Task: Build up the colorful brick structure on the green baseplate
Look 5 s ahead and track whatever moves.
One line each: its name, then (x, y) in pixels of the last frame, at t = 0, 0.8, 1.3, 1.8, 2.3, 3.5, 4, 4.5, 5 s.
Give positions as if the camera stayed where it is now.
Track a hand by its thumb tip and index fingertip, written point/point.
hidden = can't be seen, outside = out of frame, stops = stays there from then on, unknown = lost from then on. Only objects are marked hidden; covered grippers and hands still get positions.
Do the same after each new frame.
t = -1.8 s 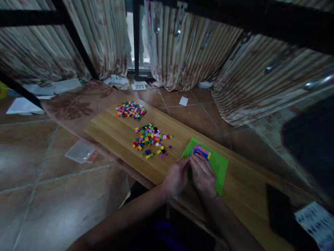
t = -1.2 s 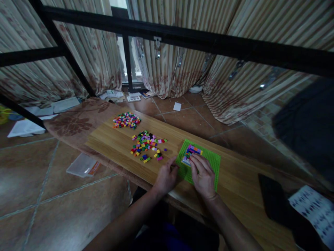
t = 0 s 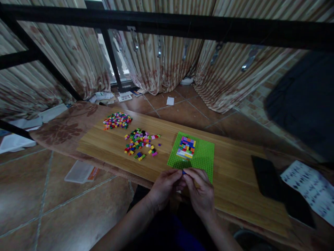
small blue brick: (183, 172) (183, 171) (181, 151) (181, 151) hidden hidden hidden hidden hidden
magenta brick: (154, 154) (154, 154) (154, 154) (154, 154) (154, 154) (154, 154) (154, 155) (154, 156) (164, 167)
left hand: (184, 170)/(186, 178) (186, 167)/(181, 178) (175, 155)/(178, 151) (180, 151)/(179, 148) (179, 150)/(179, 147) (177, 150)/(180, 145) (159, 158)/(161, 154) (153, 157)/(155, 154) (153, 160)/(155, 157)
right hand: (186, 176)/(183, 171) (184, 174)/(181, 169) (183, 155)/(182, 149) (183, 157)/(181, 149) (184, 156)/(185, 149) (202, 151)/(198, 146) (172, 136)/(179, 126) (172, 137)/(178, 129) (198, 162)/(193, 155)

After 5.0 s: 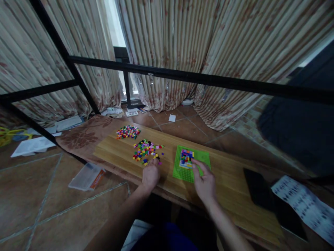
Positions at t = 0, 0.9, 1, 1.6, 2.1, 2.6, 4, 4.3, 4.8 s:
magenta brick: (167, 173) (191, 199) (195, 184) (185, 162) (187, 161) (187, 162) hidden hidden hidden
left hand: (158, 166)/(159, 164) (187, 202)/(191, 199) (182, 189)/(186, 182) (179, 172)/(184, 161) (184, 177)/(187, 162) (182, 172)/(186, 162) (184, 170)/(188, 160) (179, 173)/(181, 158) (160, 182)/(164, 173)
right hand: (195, 166)/(191, 161) (195, 201)/(190, 198) (198, 186)/(193, 184) (189, 164)/(187, 161) (191, 165)/(190, 161) (191, 168)/(190, 163) (192, 171)/(187, 158) (195, 172)/(194, 158) (175, 188)/(170, 178)

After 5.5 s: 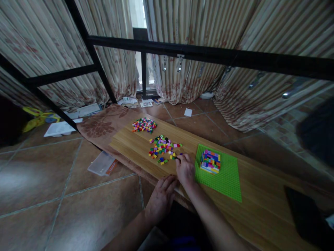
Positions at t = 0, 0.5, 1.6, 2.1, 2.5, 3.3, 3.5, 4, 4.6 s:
black brick: (177, 158) (196, 182) (216, 166) (217, 166) hidden hidden hidden hidden hidden
small purple brick: (181, 153) (181, 153) (181, 153) (181, 153) (181, 153) (181, 153) (181, 153) (180, 155) (219, 178)
left hand: (172, 194)/(181, 183) (197, 183)/(201, 182) (209, 178)/(214, 165) (208, 175)/(216, 167) (209, 175)/(216, 167) (194, 180)/(200, 167) (179, 177)/(183, 169) (179, 178)/(181, 170) (185, 177)/(191, 167)
right hand: (178, 159)/(176, 158) (200, 187)/(195, 183) (221, 170)/(215, 165) (223, 170)/(218, 165) (223, 174)/(216, 167) (218, 193)/(212, 187) (196, 186)/(189, 179) (182, 154)/(179, 155) (221, 181)/(218, 177)

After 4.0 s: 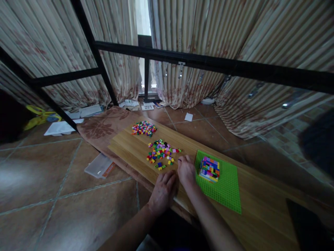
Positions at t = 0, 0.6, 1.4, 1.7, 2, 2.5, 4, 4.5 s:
small purple brick: (178, 160) (218, 187) (217, 176) (218, 176) (218, 176) (218, 175) (216, 173) hidden
left hand: (176, 185)/(179, 176) (183, 184)/(189, 174) (207, 190)/(215, 174) stops
right hand: (180, 160)/(177, 160) (220, 190)/(217, 186) (221, 177)/(216, 177) (223, 177)/(217, 176) (220, 176)/(217, 176) (220, 173)/(219, 177) (218, 173)/(220, 170) (218, 173)/(219, 172)

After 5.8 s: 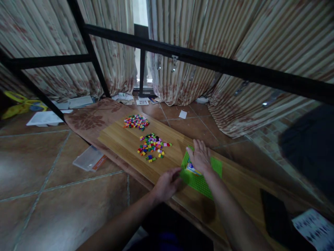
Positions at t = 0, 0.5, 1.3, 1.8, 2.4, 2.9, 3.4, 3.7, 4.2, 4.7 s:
small yellow brick: (163, 153) (163, 153) (160, 157) (173, 169) (208, 181) (201, 173) (195, 167) (195, 166) hidden hidden
left hand: (182, 180)/(186, 171) (152, 174)/(157, 169) (147, 164)/(149, 155) (155, 163)/(157, 156) (181, 177)/(187, 171) (184, 171)/(188, 167) (187, 170)/(193, 165) (188, 171)/(195, 165) (186, 172)/(195, 165) (186, 170)/(194, 162)
right hand: (189, 146)/(195, 140) (187, 149)/(192, 143) (160, 158)/(158, 156) (172, 171)/(171, 168) (210, 182)/(208, 178) (205, 176)/(201, 174) (198, 170)/(194, 167) (199, 170)/(195, 166) (196, 170)/(192, 165) (206, 173)/(204, 163)

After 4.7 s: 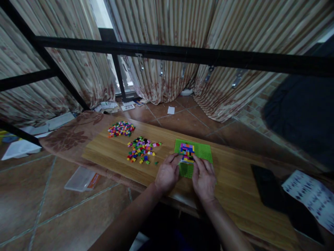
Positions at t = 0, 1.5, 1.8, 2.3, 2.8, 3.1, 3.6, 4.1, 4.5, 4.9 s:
small yellow brick: hidden (165, 162) (188, 171) (192, 161) (188, 159) (188, 159) hidden hidden hidden hidden
left hand: (178, 166)/(184, 156) (158, 169)/(159, 163) (152, 161)/(155, 159) (177, 166)/(182, 157) (181, 168)/(188, 158) (181, 168)/(188, 158) (185, 173)/(189, 159) (181, 168)/(188, 158) (179, 168)/(182, 151) (180, 167)/(181, 156)
right hand: (196, 165)/(193, 155) (164, 164)/(164, 162) (186, 173)/(188, 168) (194, 164)/(191, 160) (192, 162)/(188, 157) (194, 161)/(189, 158) (193, 162)/(188, 159) (202, 161)/(199, 155) (194, 164)/(192, 158) (195, 164)/(194, 161)

